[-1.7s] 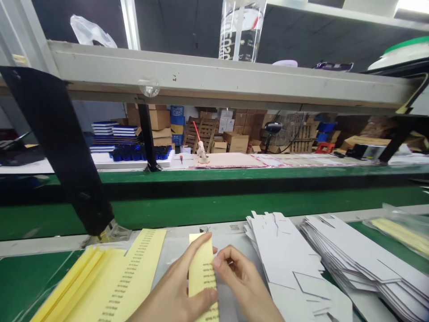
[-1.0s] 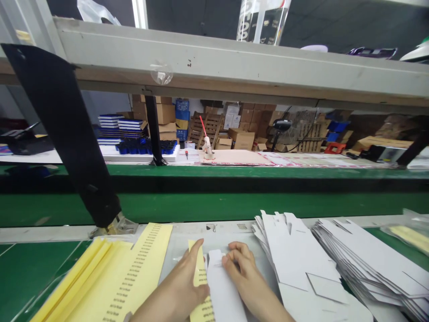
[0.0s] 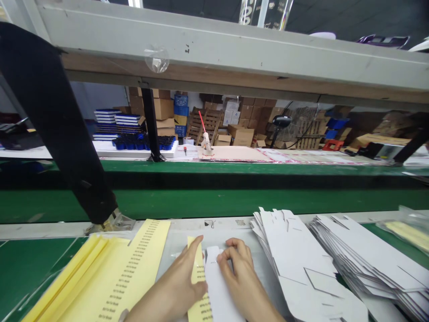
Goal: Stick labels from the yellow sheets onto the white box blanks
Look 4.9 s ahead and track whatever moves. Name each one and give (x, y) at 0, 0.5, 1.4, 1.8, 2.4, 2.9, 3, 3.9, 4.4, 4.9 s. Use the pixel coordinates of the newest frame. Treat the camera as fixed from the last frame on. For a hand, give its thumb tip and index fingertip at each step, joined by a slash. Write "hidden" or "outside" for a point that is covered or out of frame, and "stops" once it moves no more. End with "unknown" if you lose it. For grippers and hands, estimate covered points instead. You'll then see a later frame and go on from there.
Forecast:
narrow yellow label strip: (198, 281) (198, 281) (190, 274) (206, 272) (198, 278) (199, 277) (200, 278) (200, 279) (191, 268) (196, 270)
white box blank: (221, 288) (221, 288) (298, 258) (309, 266) (309, 266) (309, 266) (309, 266) (309, 266) (309, 266) hidden
white box blank: hidden hidden (226, 289) (226, 289) (226, 289) (226, 289) (226, 289) (225, 290) (227, 284) (308, 263)
left hand: (200, 285)/(200, 237) (200, 284)/(200, 238) (205, 262)/(201, 225) (217, 296)/(213, 232) (201, 290)/(199, 243) (201, 290)/(200, 244) (201, 291)/(199, 244) (201, 291)/(201, 245) (198, 273)/(196, 230) (207, 284)/(203, 227)
right hand: (223, 254)/(221, 265) (218, 256)/(223, 253) (305, 217)/(303, 210) (223, 254)/(220, 266) (225, 253)/(232, 269) (225, 256)/(230, 271) (225, 256)/(230, 271) (222, 257)/(229, 258) (231, 256)/(229, 259) (321, 216)/(320, 214)

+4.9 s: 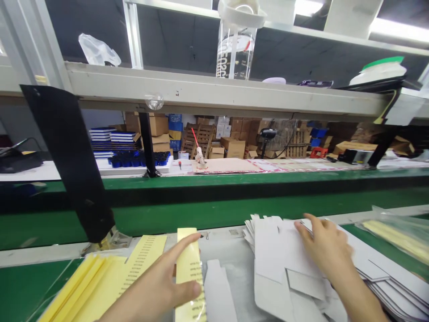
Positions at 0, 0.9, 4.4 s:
narrow yellow label strip: (190, 275) (195, 287) hidden
left hand: (200, 285)/(197, 235) (196, 294)/(193, 252) unknown
right hand: (297, 219)/(298, 217) (216, 259)/(223, 275) unknown

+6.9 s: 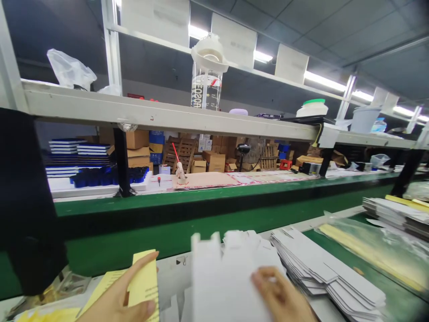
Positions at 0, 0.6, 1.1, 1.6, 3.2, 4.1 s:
narrow yellow label strip: (143, 288) (163, 300) (165, 304) (166, 314) (158, 315) (214, 311)
white box blank: hidden hidden (188, 310) (188, 310) (193, 318) (261, 269)
left hand: (154, 297)/(156, 255) (178, 319)/(175, 260) outside/(171, 271) outside/(171, 283) (169, 311)/(169, 269) (222, 301)/(207, 275)

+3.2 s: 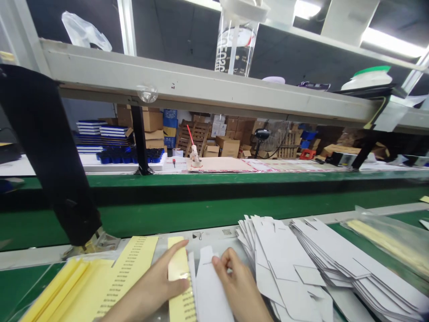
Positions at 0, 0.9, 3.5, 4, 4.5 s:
narrow yellow label strip: (180, 279) (233, 285) hidden (279, 310) outside
white box blank: (213, 288) (282, 255) hidden hidden hidden
thick stack of white box blanks: (345, 259) (345, 259) (348, 265) (339, 301) (342, 305)
left hand: (190, 278)/(188, 242) (243, 280)/(225, 253) unknown
right hand: (218, 256)/(224, 269) (312, 257)/(315, 275) (352, 239)/(354, 247) (321, 257)/(321, 265) (330, 261)/(328, 273)

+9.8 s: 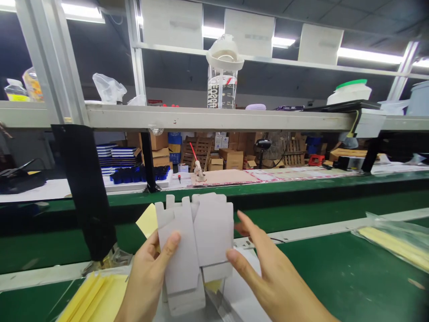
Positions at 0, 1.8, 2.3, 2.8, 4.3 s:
narrow yellow label strip: (150, 224) (163, 271) (167, 262) (136, 270) (192, 261)
thick stack of white box blanks: (196, 246) (221, 282) (223, 270) (216, 291) (218, 281)
left hand: (177, 233)/(175, 219) (223, 314)/(208, 269) (213, 297)/(187, 248) (158, 239)/(156, 238) (200, 279)/(199, 239)
right hand: (233, 257)/(235, 219) (247, 318)/(238, 237) (237, 310)/(219, 262) (230, 292)/(222, 282) (201, 253)/(205, 257)

